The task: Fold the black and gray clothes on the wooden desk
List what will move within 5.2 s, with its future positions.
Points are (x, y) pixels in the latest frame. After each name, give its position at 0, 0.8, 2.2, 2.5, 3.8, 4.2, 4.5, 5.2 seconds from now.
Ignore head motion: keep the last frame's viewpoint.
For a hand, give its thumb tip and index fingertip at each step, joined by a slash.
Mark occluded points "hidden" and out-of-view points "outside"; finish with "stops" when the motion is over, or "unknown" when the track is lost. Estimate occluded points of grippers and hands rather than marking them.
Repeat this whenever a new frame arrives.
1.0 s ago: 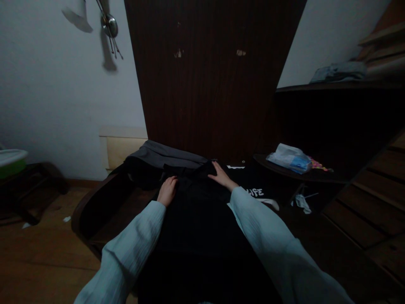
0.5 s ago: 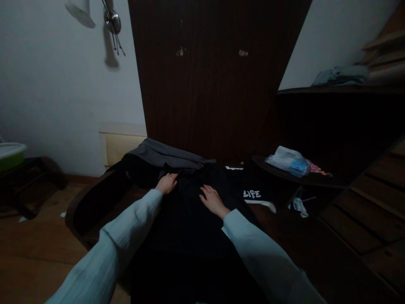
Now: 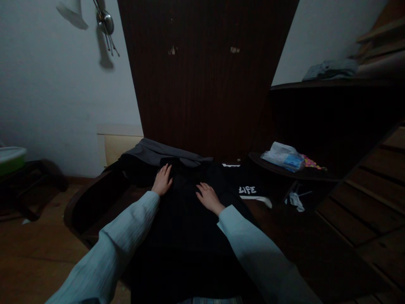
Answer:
black Nike sweatshirt: (187, 235) (186, 239) (178, 241) (176, 241) (188, 242) stops
left hand: (171, 179)/(171, 166) (180, 211)/(182, 196) (145, 204)/(141, 207) (148, 201)/(146, 201) (142, 265)/(140, 259) (167, 289)/(178, 267) (168, 293)/(178, 270) (181, 285)/(190, 271)
right hand: (197, 193)/(196, 186) (192, 203)/(195, 189) (167, 210)/(168, 197) (168, 209)/(169, 196) (180, 192)/(180, 194) (182, 188)/(182, 187) stops

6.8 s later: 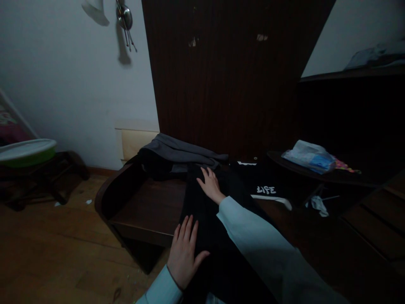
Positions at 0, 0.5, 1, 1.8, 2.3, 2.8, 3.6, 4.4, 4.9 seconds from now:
left hand: (207, 251)/(198, 221) (188, 194)/(190, 189) (184, 170)/(183, 171) (191, 169)/(194, 165) (192, 169)/(194, 162) (194, 180)/(199, 182) (209, 196)/(211, 184) (213, 204)/(217, 196) (220, 183)/(215, 189)
right hand: (197, 180)/(199, 169) (195, 199)/(191, 193) (194, 199)/(190, 193) (195, 199)/(191, 194) (195, 200)/(190, 194) (195, 199)/(192, 197) (241, 182)/(242, 182) (220, 195)/(217, 192) (223, 194)/(223, 191)

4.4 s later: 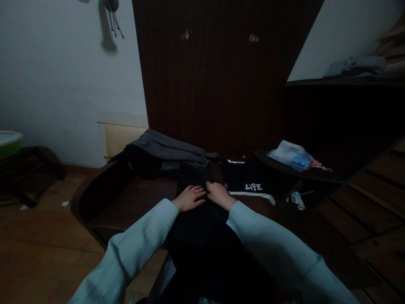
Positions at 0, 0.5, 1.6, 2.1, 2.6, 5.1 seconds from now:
black Nike sweatshirt: (204, 235) (211, 235) (217, 232) (218, 235) (220, 237) (207, 235)
left hand: (204, 202)/(207, 194) (211, 181)/(206, 188) (216, 178)/(217, 182) (216, 179)/(215, 184) (214, 178)/(213, 181) (210, 184)/(208, 172)
right hand: (211, 193)/(208, 190) (213, 192)/(214, 189) (236, 201)/(234, 193) (242, 211)/(245, 210) (272, 244)/(266, 237) unknown

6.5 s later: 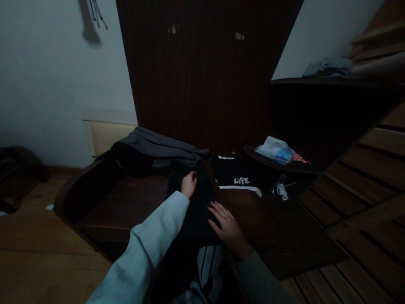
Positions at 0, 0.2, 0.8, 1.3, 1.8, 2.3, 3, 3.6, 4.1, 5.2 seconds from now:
black Nike sweatshirt: (196, 230) (196, 230) (196, 230) (195, 231) (195, 230) (191, 227) (192, 228) (186, 230) stops
left hand: (196, 179)/(198, 174) (196, 177)/(198, 174) (201, 180)/(201, 174) (202, 185)/(202, 178) (201, 185)/(202, 181) (189, 186)/(183, 187) (187, 185)/(187, 189) (173, 180)/(171, 176) (172, 179)/(171, 180) (171, 180)/(167, 180)
right hand: (211, 220)/(207, 209) (211, 220)/(207, 209) (209, 223)/(208, 208) (209, 222)/(208, 205) (209, 220)/(208, 205) (208, 228)/(207, 214) (187, 177)/(187, 181) (185, 186)/(188, 182) (183, 187)/(190, 187) (188, 182)/(189, 182)

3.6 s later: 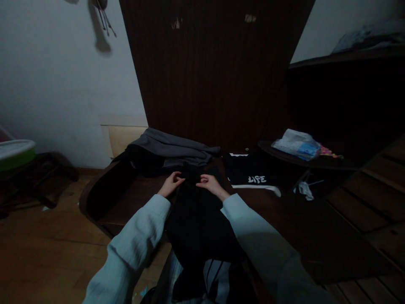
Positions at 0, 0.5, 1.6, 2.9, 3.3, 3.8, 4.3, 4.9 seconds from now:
black Nike sweatshirt: (199, 230) (200, 229) (200, 228) (204, 226) (201, 227) (205, 218) (202, 207) (205, 211)
left hand: (184, 179)/(182, 175) (183, 178)/(182, 179) (182, 179)/(178, 179) (186, 175)/(182, 168) (184, 174)/(184, 175) (192, 157)/(194, 149) (196, 170)/(197, 158) (195, 184)/(201, 178)
right hand: (196, 185)/(199, 180) (195, 186)/(201, 186) (200, 181)/(201, 181) (212, 173)/(213, 167) (214, 181)/(216, 180) (217, 156)/(218, 149) (210, 173)/(212, 160) (209, 182)/(209, 180)

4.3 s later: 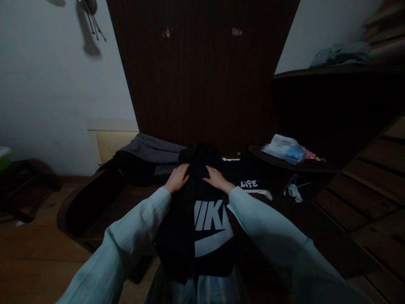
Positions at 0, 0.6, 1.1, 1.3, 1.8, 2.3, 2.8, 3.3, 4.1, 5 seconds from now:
black Nike sweatshirt: (195, 215) (199, 220) (199, 224) (197, 222) (198, 218) stops
left hand: (188, 176)/(190, 165) (187, 192)/(193, 185) (187, 190)/(192, 184) (189, 187)/(192, 181) (188, 190)/(191, 182) stops
right hand: (203, 180)/(204, 166) (202, 188)/(201, 186) (195, 207)/(199, 210) (198, 212)/(197, 212) (222, 204)/(223, 204) (225, 200)/(223, 204) (222, 194)/(221, 195) (225, 194)/(225, 196) (238, 239)/(235, 248) (229, 231)/(225, 232)

